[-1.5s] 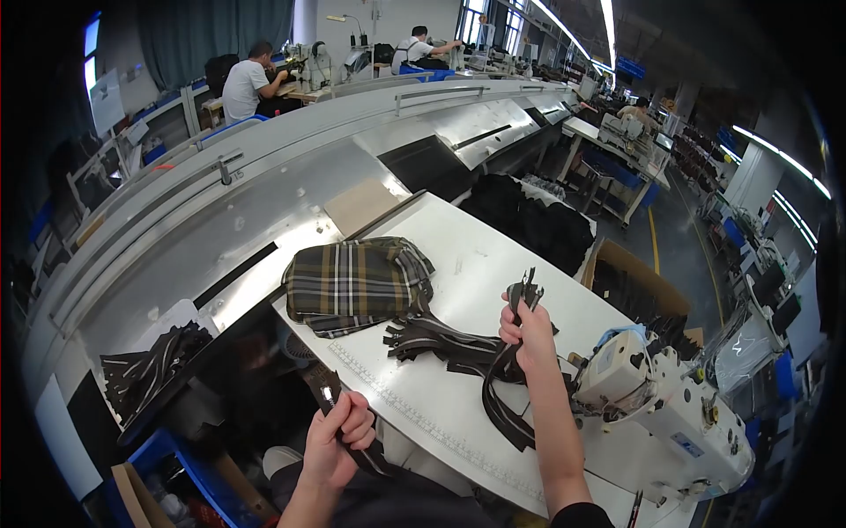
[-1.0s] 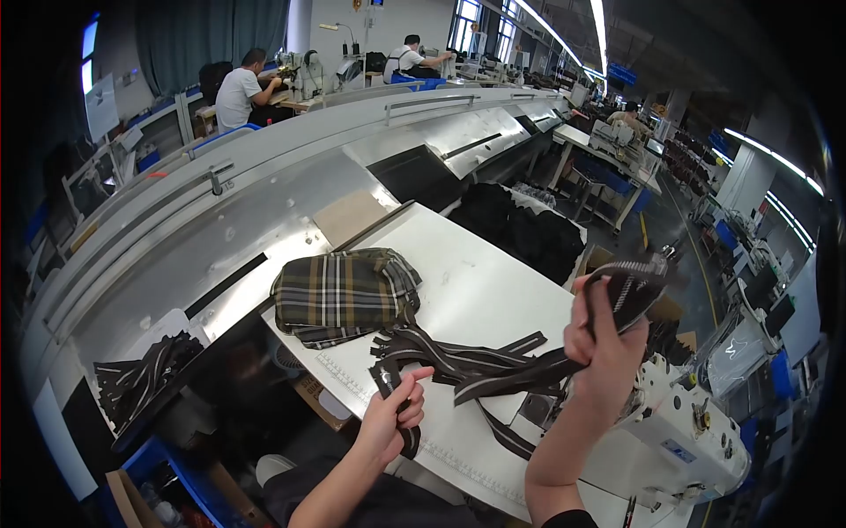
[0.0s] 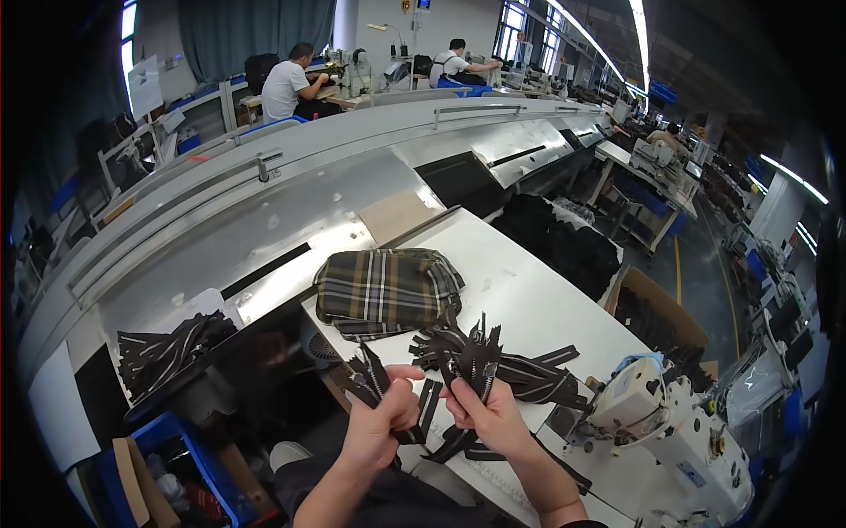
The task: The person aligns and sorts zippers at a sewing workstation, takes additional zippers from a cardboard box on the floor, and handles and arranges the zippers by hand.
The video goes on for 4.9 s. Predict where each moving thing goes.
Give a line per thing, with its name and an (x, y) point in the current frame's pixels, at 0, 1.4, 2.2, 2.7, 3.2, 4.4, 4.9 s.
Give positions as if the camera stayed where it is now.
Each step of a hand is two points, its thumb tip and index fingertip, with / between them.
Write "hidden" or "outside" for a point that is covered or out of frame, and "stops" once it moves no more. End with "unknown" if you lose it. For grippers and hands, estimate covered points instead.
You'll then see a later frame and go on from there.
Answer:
bunch of dark brown zippers: (469, 383) (463, 389) (437, 414) (208, 397) (198, 336) hidden hidden
large bunch of dark brown zippers: (513, 371) (513, 371) (513, 371) (513, 371) (487, 371) (556, 290) (554, 391)
single dark brown zipper: hidden hidden hidden hidden hidden (526, 436) (362, 394)
left hand: (401, 377)/(417, 376) (375, 367)/(408, 380) (444, 406)/(443, 381) (133, 329)/(168, 329) (187, 337)/(188, 317) (495, 410)/(498, 386) (323, 362)/(313, 329)
right hand: (456, 382)/(441, 397) (456, 393)/(445, 412) (475, 394)/(461, 358) (474, 354)/(485, 324) (461, 365)/(467, 339) (626, 167)/(606, 151) (567, 293)/(551, 300)

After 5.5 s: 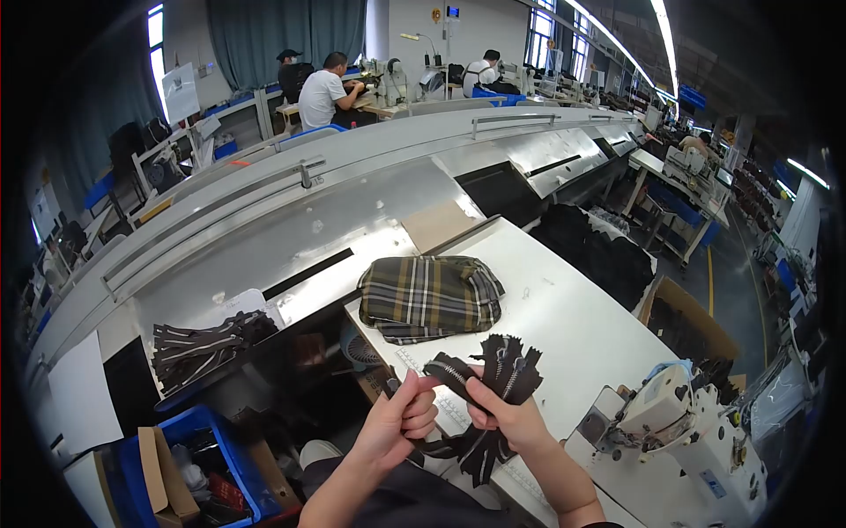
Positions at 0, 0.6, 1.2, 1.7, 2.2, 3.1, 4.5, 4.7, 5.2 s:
large bunch of dark brown zippers: (494, 399) (494, 393) (495, 387) (486, 389) (495, 385) (500, 389) (473, 388) (489, 383) (466, 396)
left hand: (410, 372)/(445, 377) (427, 386)/(432, 374) (415, 378)/(429, 369) (457, 389)/(446, 383) (384, 356)/(406, 362) (394, 356)/(420, 355) (441, 382)/(435, 383) (427, 388)/(423, 381) (437, 379)/(446, 383)
right hand: (471, 381)/(455, 375) (463, 393)/(453, 400) (484, 371)/(466, 383) (469, 395)/(463, 410) (478, 386)/(467, 379) (474, 386)/(465, 386) (469, 392)/(456, 402) (484, 377)/(461, 382) (467, 393)/(449, 409)

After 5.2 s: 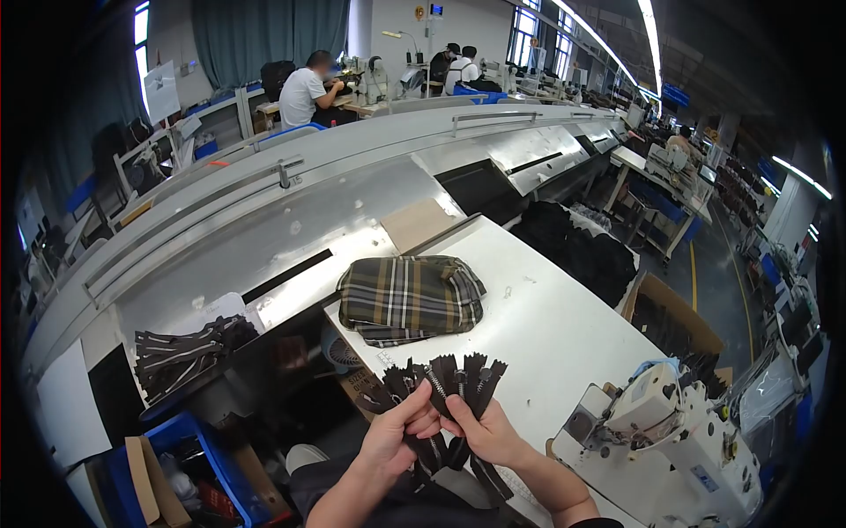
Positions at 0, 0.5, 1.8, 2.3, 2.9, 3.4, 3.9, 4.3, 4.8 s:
large bunch of dark brown zippers: (449, 401) (433, 407) (392, 428) (115, 292) (195, 353) hidden hidden hidden hidden
left hand: (420, 385)/(428, 389) (422, 394)/(419, 377) (408, 419)/(409, 426) (134, 266)/(128, 249) (200, 333)/(177, 321) outside outside outside outside
right hand: (451, 399)/(433, 415) (452, 396)/(443, 414) (427, 419)/(420, 380) (389, 425)/(385, 406) (365, 440)/(359, 422) (302, 498)/(284, 493) outside outside outside

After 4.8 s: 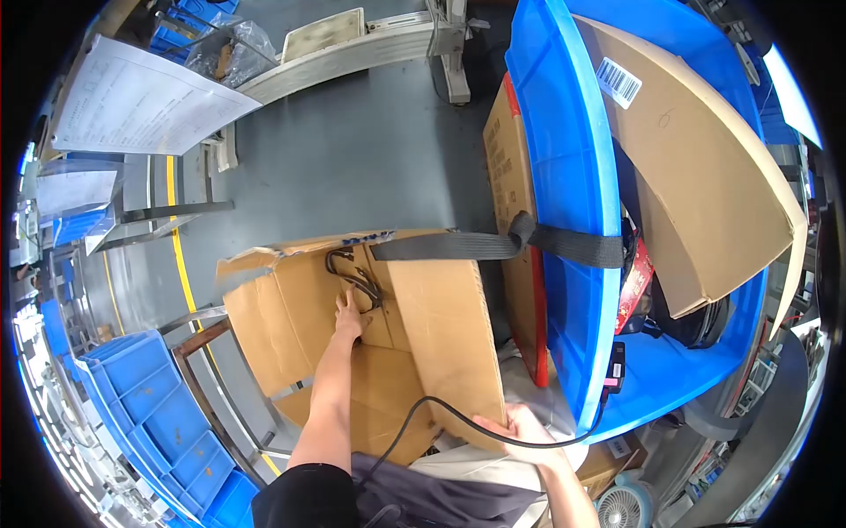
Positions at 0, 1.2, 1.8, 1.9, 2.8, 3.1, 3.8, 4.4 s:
few dark brown zippers: (357, 277) (333, 282) (251, 306) (264, 308) outside outside hidden hidden
open brown cardboard box: (368, 343) (375, 340) (382, 268) (392, 282) (415, 460) stops
left hand: (366, 324)/(352, 283) (324, 284)/(323, 282) (146, 417)/(153, 394) (138, 457)/(141, 435) unknown
right hand: (475, 421)/(470, 417) (435, 446)/(434, 437) (482, 345)/(492, 321) (474, 357)/(484, 329) unknown

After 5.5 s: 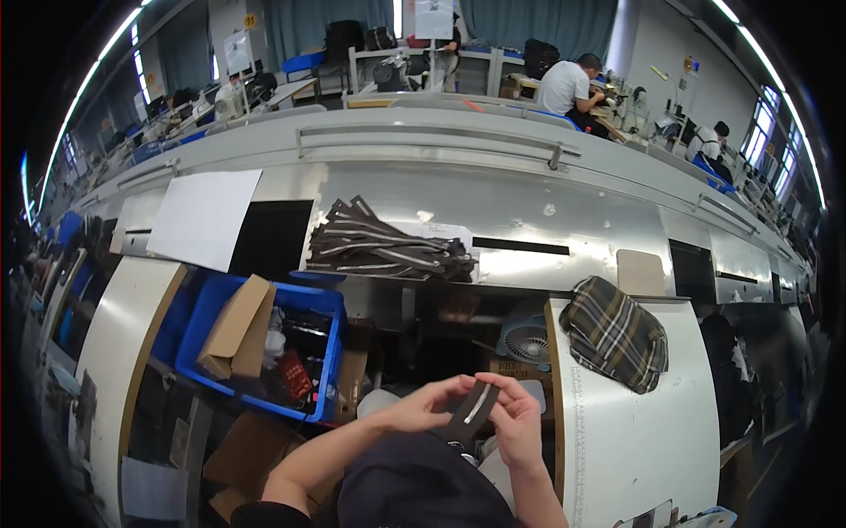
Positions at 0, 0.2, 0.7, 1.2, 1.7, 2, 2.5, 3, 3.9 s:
single dark brown zipper: (473, 409) (465, 405) (446, 416) (277, 348) hidden hidden hidden hidden hidden
open brown cardboard box: (258, 469) (258, 469) (258, 469) (258, 469) (258, 469) (258, 469) (258, 469) (264, 477) (222, 475)
left hand: (457, 424)/(482, 392) (436, 427)/(443, 438) (380, 448)/(386, 452) (246, 344)/(245, 337) (265, 399)/(263, 396) (261, 395)/(261, 394) (274, 449)/(273, 448) (295, 502)/(304, 515) (262, 499)/(271, 497)
right hand: (485, 398)/(480, 377) (519, 368)/(499, 375) (528, 370)/(517, 374) (453, 394)/(443, 385) (518, 455)/(509, 451) (537, 465)/(528, 462) (556, 468)/(568, 429) (545, 467)/(555, 429) (529, 461)/(539, 431)

